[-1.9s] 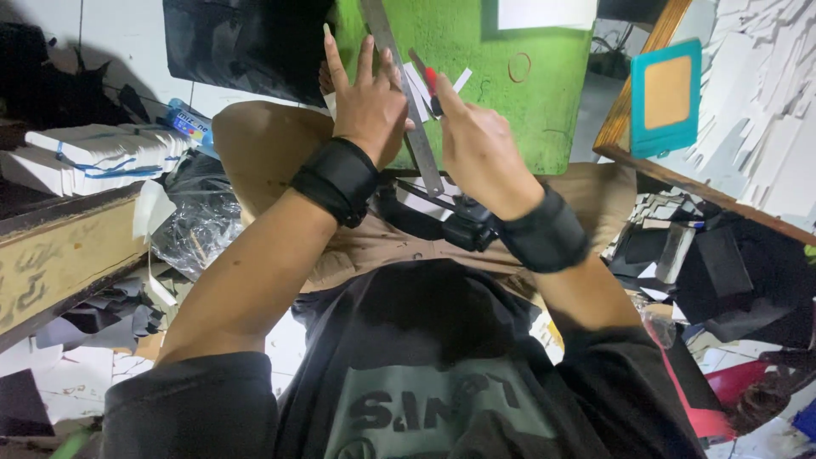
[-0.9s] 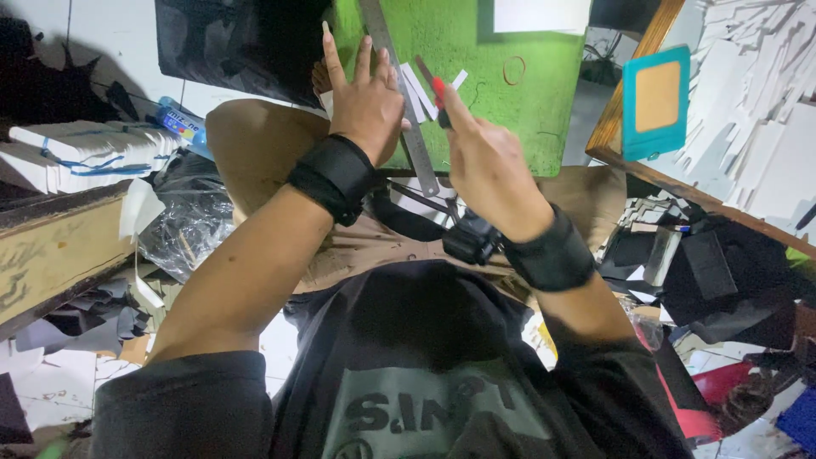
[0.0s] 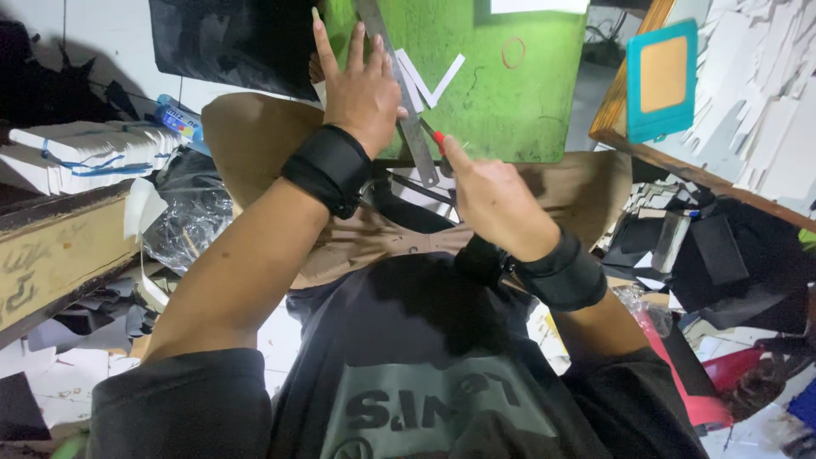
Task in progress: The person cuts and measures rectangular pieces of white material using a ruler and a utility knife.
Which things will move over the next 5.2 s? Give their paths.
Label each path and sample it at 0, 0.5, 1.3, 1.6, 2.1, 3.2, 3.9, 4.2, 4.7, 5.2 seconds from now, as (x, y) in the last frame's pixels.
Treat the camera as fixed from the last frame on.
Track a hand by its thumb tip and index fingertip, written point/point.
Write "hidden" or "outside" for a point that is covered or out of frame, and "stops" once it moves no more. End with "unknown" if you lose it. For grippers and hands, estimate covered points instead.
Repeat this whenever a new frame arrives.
steel ruler: (396, 77) (394, 76) (394, 74) (394, 70) (393, 76) (417, 63) outside outside outside outside
red utility knife: (442, 144) (414, 73) (427, 74) (415, 69) (455, 137) (466, 108) (525, 70) (515, 69) (520, 76) (520, 76)
stack of white cards: (323, 93) (323, 92) (320, 90) (322, 87) (320, 88) hidden (405, 86) (405, 83) (398, 76) (385, 70)
white offcut strips: (425, 84) (425, 84) (425, 84) (425, 84) (425, 84) (425, 84) (425, 84) (425, 84) (425, 84) (440, 65)
thin rubber band: hidden hidden hidden hidden hidden hidden (409, 102) (410, 98) (405, 94) (395, 85)
left hand: (400, 110)/(385, 65) (397, 115)/(382, 91) (397, 113)/(385, 79) (398, 107)/(386, 76) (398, 108)/(384, 48) (402, 99)/(382, 39) (385, 87)/(382, 80) (387, 87)/(383, 75) (378, 81)/(373, 69) (366, 76)/(362, 68)
right hand: (463, 181)/(450, 134) (431, 114)/(420, 59) (440, 115)/(439, 62) (430, 112)/(418, 57) (464, 174)/(455, 124) (447, 169)/(464, 91) (525, 100)/(525, 50) (509, 97)/(525, 48) (455, 102)/(482, 43) (461, 81)/(456, 45)

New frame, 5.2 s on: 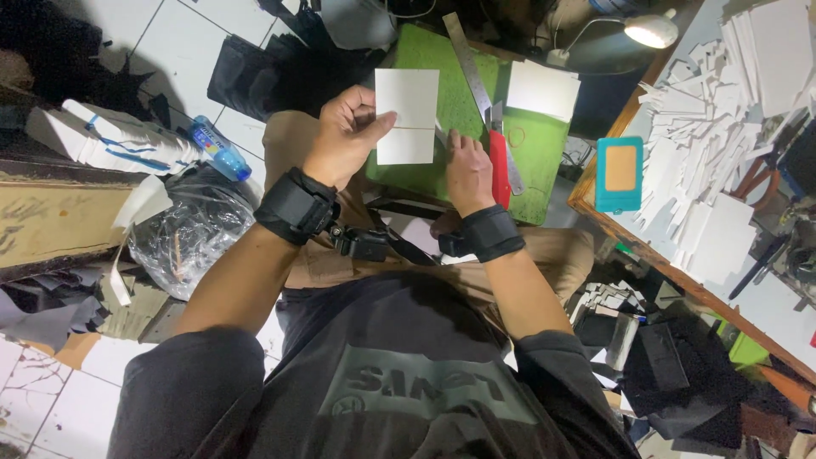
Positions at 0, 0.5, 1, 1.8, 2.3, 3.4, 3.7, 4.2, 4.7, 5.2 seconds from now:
stack of white cards: (407, 116) (407, 114) (407, 113) (385, 106) (410, 125) (441, 117) (445, 142) (447, 153) (447, 140) (496, 137)
white offcut strips: (442, 134) (451, 134) (447, 129) (458, 122) (666, 124) hidden hidden hidden hidden hidden
thin rubber band: (412, 128) (414, 128) (416, 123) (392, 106) (425, 132) (459, 128) (456, 148) (453, 158) (482, 173) hidden
left hand: (393, 117)/(391, 111) (396, 119)/(394, 110) (396, 115)/(393, 107) (375, 100)/(372, 92) (409, 121)/(406, 112) (446, 112)/(444, 102) (443, 138)/(441, 130) (445, 145)/(444, 139) (449, 135)/(446, 130) (502, 130)/(500, 122)
right hand: (455, 155)/(454, 130) (466, 154)/(467, 135) (451, 162)/(453, 145) (462, 153)/(465, 142) (624, 159)/(634, 145) (612, 184)/(626, 172) (469, 174)/(469, 148) (464, 178)/(458, 156) (483, 183)/(487, 174) (488, 217)/(493, 203)

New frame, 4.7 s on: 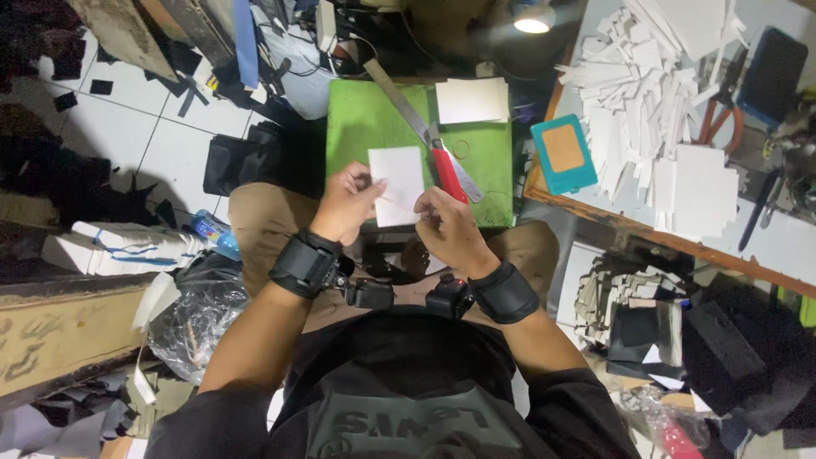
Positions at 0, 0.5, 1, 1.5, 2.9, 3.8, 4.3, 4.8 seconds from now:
stack of white cards: (398, 185) (452, 169) (451, 107) (455, 109) (462, 103) stops
single white card: hidden hidden hidden hidden (458, 99) (446, 96) (448, 101) (417, 123)
stack of white cards: (702, 189) (702, 189) (702, 189) (702, 189) (702, 189) (675, 206) (688, 217) (523, 199)
left hand: (388, 183)/(386, 179) (436, 166)/(433, 160) (444, 90)/(457, 84) (445, 94)/(453, 88) (440, 128)/(443, 73) (422, 124)/(422, 83) (426, 127)/(426, 82) (402, 163)/(388, 113)
right hand: (420, 220)/(420, 211) (435, 249)/(435, 235) (453, 242)/(452, 238) (457, 248)/(460, 242) (615, 249)/(635, 240) (654, 234)/(703, 231) (669, 252)/(708, 240) (525, 238)/(561, 191)

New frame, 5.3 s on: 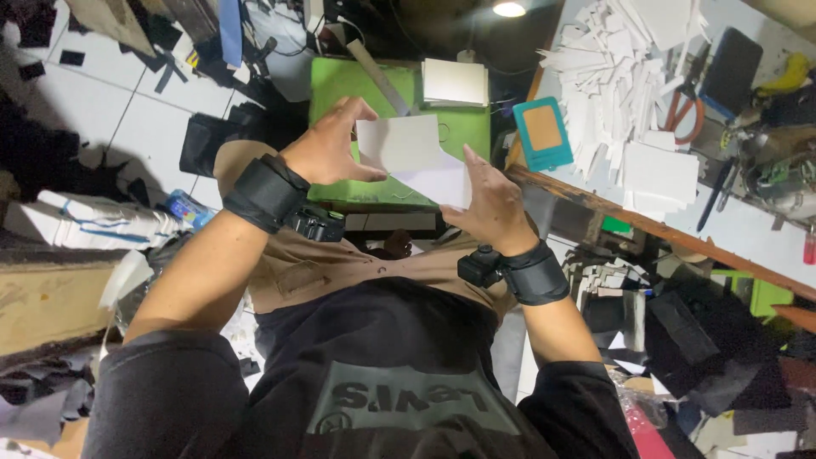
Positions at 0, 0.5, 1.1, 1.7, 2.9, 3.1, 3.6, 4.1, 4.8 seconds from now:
single white card: (398, 143) (382, 166) (360, 181) (374, 176) hidden hidden hidden hidden hidden
stack of white cards: (433, 180) (414, 188) (373, 183) (386, 179) (378, 179) (377, 184) (383, 188) (378, 189) (390, 193)
left hand: (382, 180)/(368, 120) (362, 173)/(355, 156) (352, 184)/(343, 150) (364, 192)/(358, 149) (350, 188)/(348, 172) (351, 188)/(348, 175) (350, 193)/(350, 180) (344, 193)/(342, 181) (361, 197)/(360, 187)
right hand: (445, 207)/(469, 145) (415, 204)/(425, 138) (393, 199)/(383, 147) (403, 197)/(416, 150) (414, 190)/(418, 156) (410, 195)/(412, 162) (415, 193)/(418, 167) (409, 194)/(411, 173) (412, 197)/(412, 186)

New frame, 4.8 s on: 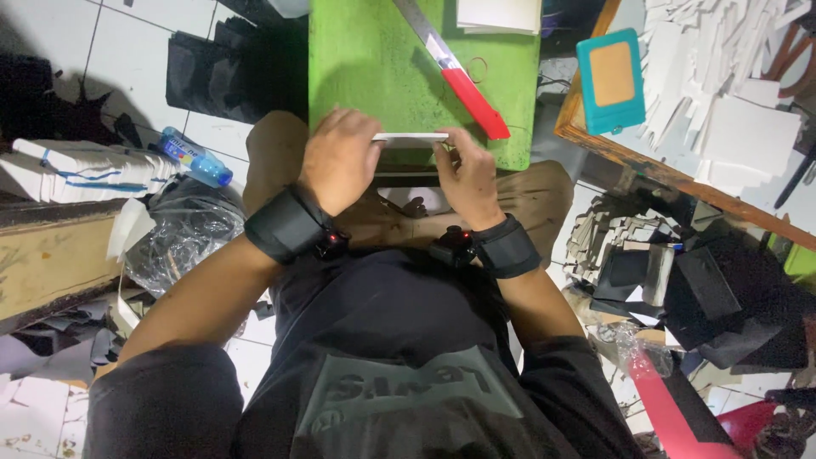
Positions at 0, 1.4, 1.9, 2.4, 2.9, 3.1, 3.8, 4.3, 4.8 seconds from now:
thin rubber band: hidden hidden (424, 132) (425, 107) (430, 98) (427, 99) (441, 90) (439, 84) (439, 79)
stack of white cards: (411, 139) (420, 133) (427, 130) (425, 108) (430, 99) (428, 99) (441, 95) (439, 90) (439, 84)
left hand: (378, 146)/(377, 134) (385, 145)/(397, 130) (399, 133)/(406, 128) (411, 114)/(405, 75) (414, 98)/(403, 88) (412, 101)/(400, 90) (422, 105)/(408, 40) (422, 98)/(407, 36) (423, 94)/(404, 32)
right hand: (437, 146)/(439, 133) (456, 148)/(454, 110) (419, 141)/(455, 92) (446, 111)/(457, 84) (466, 97)/(454, 96) (456, 102)/(446, 108) (463, 99)/(488, 54) (459, 92)/(483, 47) (459, 85)/(483, 42)

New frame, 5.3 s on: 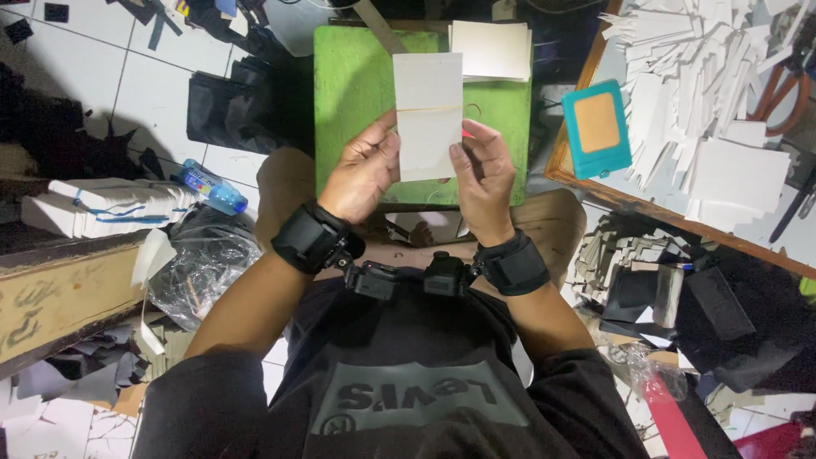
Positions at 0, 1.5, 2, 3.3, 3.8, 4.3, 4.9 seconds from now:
thin rubber band: (428, 110) (427, 97) (425, 124) (424, 134) (428, 130) (429, 130) (404, 90)
stack of white cards: (428, 116) (427, 104) (425, 128) (424, 139) (428, 136) (430, 136) (404, 100)
left hand: (394, 135)/(407, 105) (391, 134)/(403, 98) (397, 146)/(387, 91) (401, 150)/(387, 94) (404, 147)/(393, 93) (405, 150)/(402, 113) (372, 122)/(368, 73)
right hand: (452, 147)/(462, 122) (447, 163)/(459, 130) (446, 147)/(473, 96) (441, 155)/(466, 104) (444, 151)/(470, 96) (447, 150)/(471, 97) (433, 166)/(447, 118)

